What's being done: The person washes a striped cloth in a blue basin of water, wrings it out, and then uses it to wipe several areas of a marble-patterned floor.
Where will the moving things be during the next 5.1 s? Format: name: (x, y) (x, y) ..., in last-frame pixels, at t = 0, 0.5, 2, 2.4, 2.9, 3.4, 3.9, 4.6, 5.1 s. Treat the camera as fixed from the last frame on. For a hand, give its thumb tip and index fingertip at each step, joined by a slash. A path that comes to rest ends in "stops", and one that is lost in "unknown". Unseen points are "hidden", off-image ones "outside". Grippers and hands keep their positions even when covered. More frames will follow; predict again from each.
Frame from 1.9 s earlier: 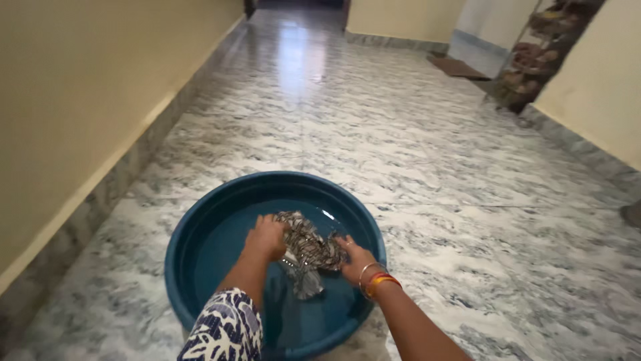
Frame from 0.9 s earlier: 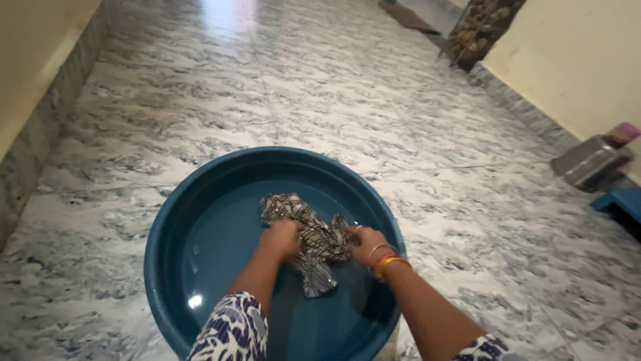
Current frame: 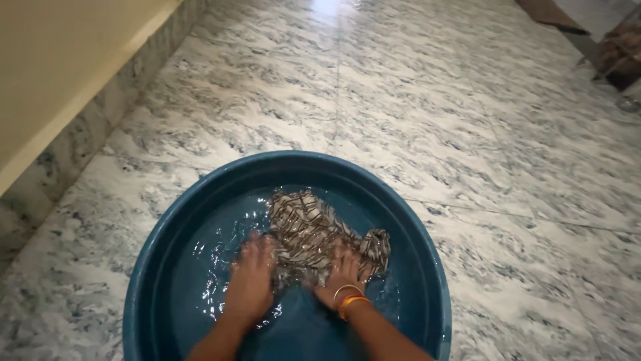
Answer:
striped cloth: (312, 241) (312, 262) (297, 264) (293, 244) (303, 241) (296, 258) (302, 257) (303, 250) (296, 214)
left hand: (273, 282)/(268, 237) (271, 218)/(281, 217) (271, 315)/(294, 241) (236, 247)/(260, 209) (237, 236)/(262, 219) (248, 239)/(246, 215) (294, 310)/(290, 236) (283, 243)/(285, 233) (256, 248)/(280, 188)
right hand: (304, 279)/(341, 240) (341, 281)/(345, 237) (309, 312)/(320, 238) (357, 274)/(335, 233) (392, 221)/(393, 211) (355, 255)/(362, 220) (294, 293)/(319, 236) (294, 281)/(316, 239) (320, 224)/(319, 207)

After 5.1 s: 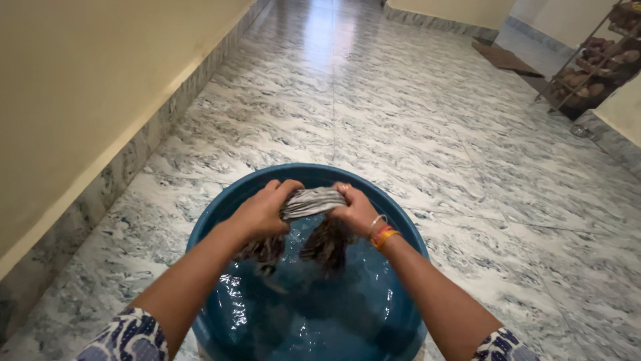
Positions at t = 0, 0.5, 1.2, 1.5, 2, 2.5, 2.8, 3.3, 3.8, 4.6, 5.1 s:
striped cloth: (311, 206) (311, 238) (306, 241) (310, 242) (309, 191) (319, 210) (325, 219) (320, 224) (318, 201) (308, 240) (281, 186)
left hand: (282, 229)/(299, 185) (292, 256)/(298, 240) (288, 254)/(286, 238) (294, 238)/(290, 219) (308, 156)/(298, 129) (286, 173)/(293, 123) (289, 198)/(314, 152) (283, 182)/(290, 170) (293, 232)/(291, 230) (272, 188)/(273, 176) (268, 212)/(266, 200)
right hand: (328, 214)/(327, 202) (324, 247)/(319, 224) (308, 257)/(330, 225) (314, 262)/(326, 237) (290, 217)/(292, 182) (307, 196)/(300, 197) (320, 193)/(308, 199) (293, 230)/(294, 215) (304, 205)/(288, 185) (277, 216)/(276, 217) (294, 192)/(286, 157)

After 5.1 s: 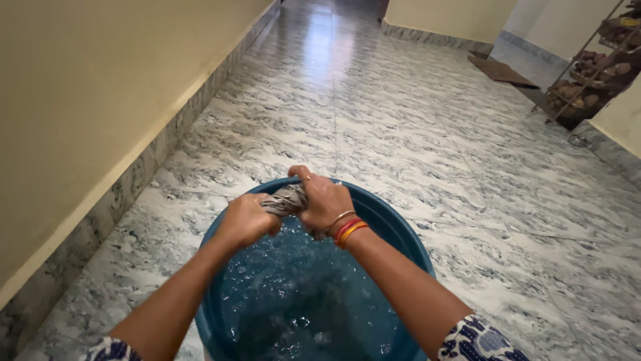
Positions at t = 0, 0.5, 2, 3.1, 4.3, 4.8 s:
striped cloth: (287, 201) (308, 188) (250, 255) (229, 218) (201, 256) (165, 269)
left hand: (275, 227)/(272, 215) (307, 209)/(298, 215) (275, 252)/(278, 245) (285, 213)/(287, 197) (221, 266)/(222, 256) (189, 255)/(182, 251)
right hand: (300, 207)/(292, 173) (321, 184)/(326, 150) (293, 231)/(267, 194) (287, 224)/(298, 204) (246, 238)/(225, 185) (205, 275)/(238, 208)

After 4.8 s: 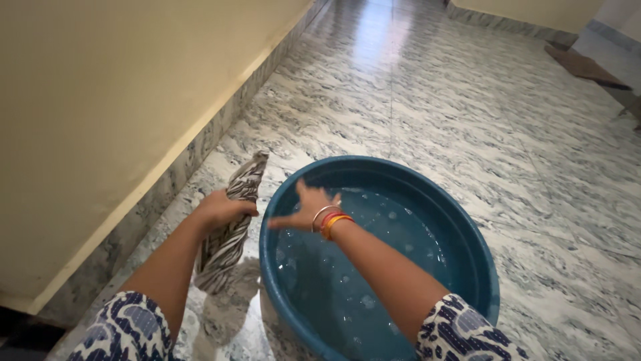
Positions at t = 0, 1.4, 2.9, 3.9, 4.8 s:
striped cloth: (232, 223) (242, 229) (325, 211) (309, 197) (316, 194)
blue plastic basin: (379, 263) (379, 254) (409, 205) stops
left hand: (255, 213)/(246, 209) (257, 215)/(261, 222) (335, 188)/(342, 198) (326, 177)/(318, 184) (334, 184)/(305, 178)
right hand: (270, 232)/(300, 176) (272, 287)/(279, 217) (354, 193)/(351, 196) (380, 209)/(373, 211) (392, 236)/(390, 237)

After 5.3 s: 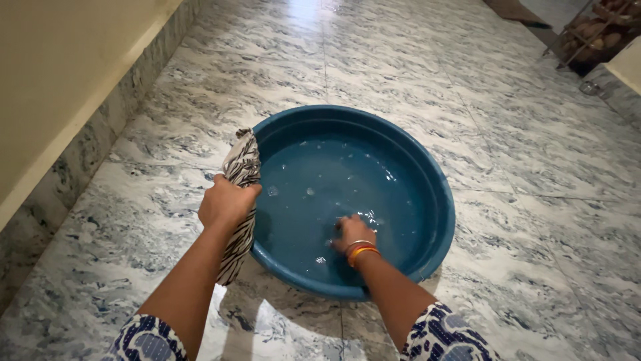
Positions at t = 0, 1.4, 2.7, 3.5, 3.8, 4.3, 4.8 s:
striped cloth: (240, 204) (212, 186) (180, 215) (147, 198) (156, 195) (136, 184) (138, 210)
left hand: (260, 189)/(223, 184) (170, 150)/(204, 153) (126, 169)/(151, 175) (95, 179)/(88, 166) (57, 172)/(64, 166) outside/(11, 123) (4, 108)/outside
right hand: (333, 245)/(339, 229) (248, 199)/(259, 178) (200, 165)/(199, 168) (177, 152)/(195, 171) (201, 114)/(204, 121) (226, 98)/(209, 114) (204, 190)/(211, 199)

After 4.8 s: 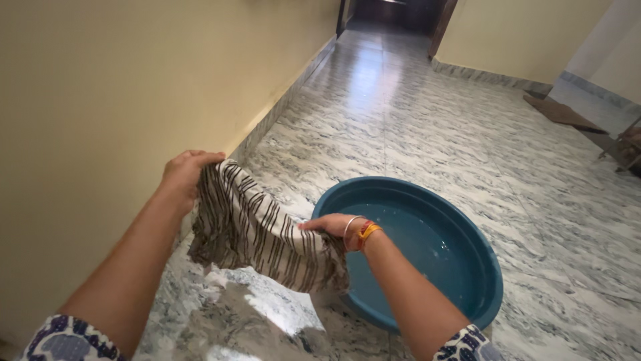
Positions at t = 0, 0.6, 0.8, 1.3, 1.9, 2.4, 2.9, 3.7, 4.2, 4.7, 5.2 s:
striped cloth: (262, 231) (256, 233) (255, 219) (264, 198) (312, 193) (368, 198) (372, 198) (373, 227) (381, 201) (354, 198) (329, 190)
left hand: (219, 157)/(214, 157) (194, 170)/(189, 175) (181, 174)/(169, 176) (164, 148)/(146, 143) (199, 129)/(193, 116) (255, 136)/(260, 122) (256, 128)/(258, 123) (384, 151)/(370, 137) (343, 200)/(336, 202) (307, 140)/(310, 134) (280, 143)/(281, 131)
right hand: (305, 225)/(303, 234) (322, 194)/(322, 204) (338, 185)/(333, 192) (369, 171)/(381, 154) (436, 158)/(436, 142) (506, 172)/(509, 159) (513, 176)/(516, 174) (397, 164)/(382, 156) (428, 141)/(422, 138) (417, 161)/(415, 166) (381, 146)/(380, 161)

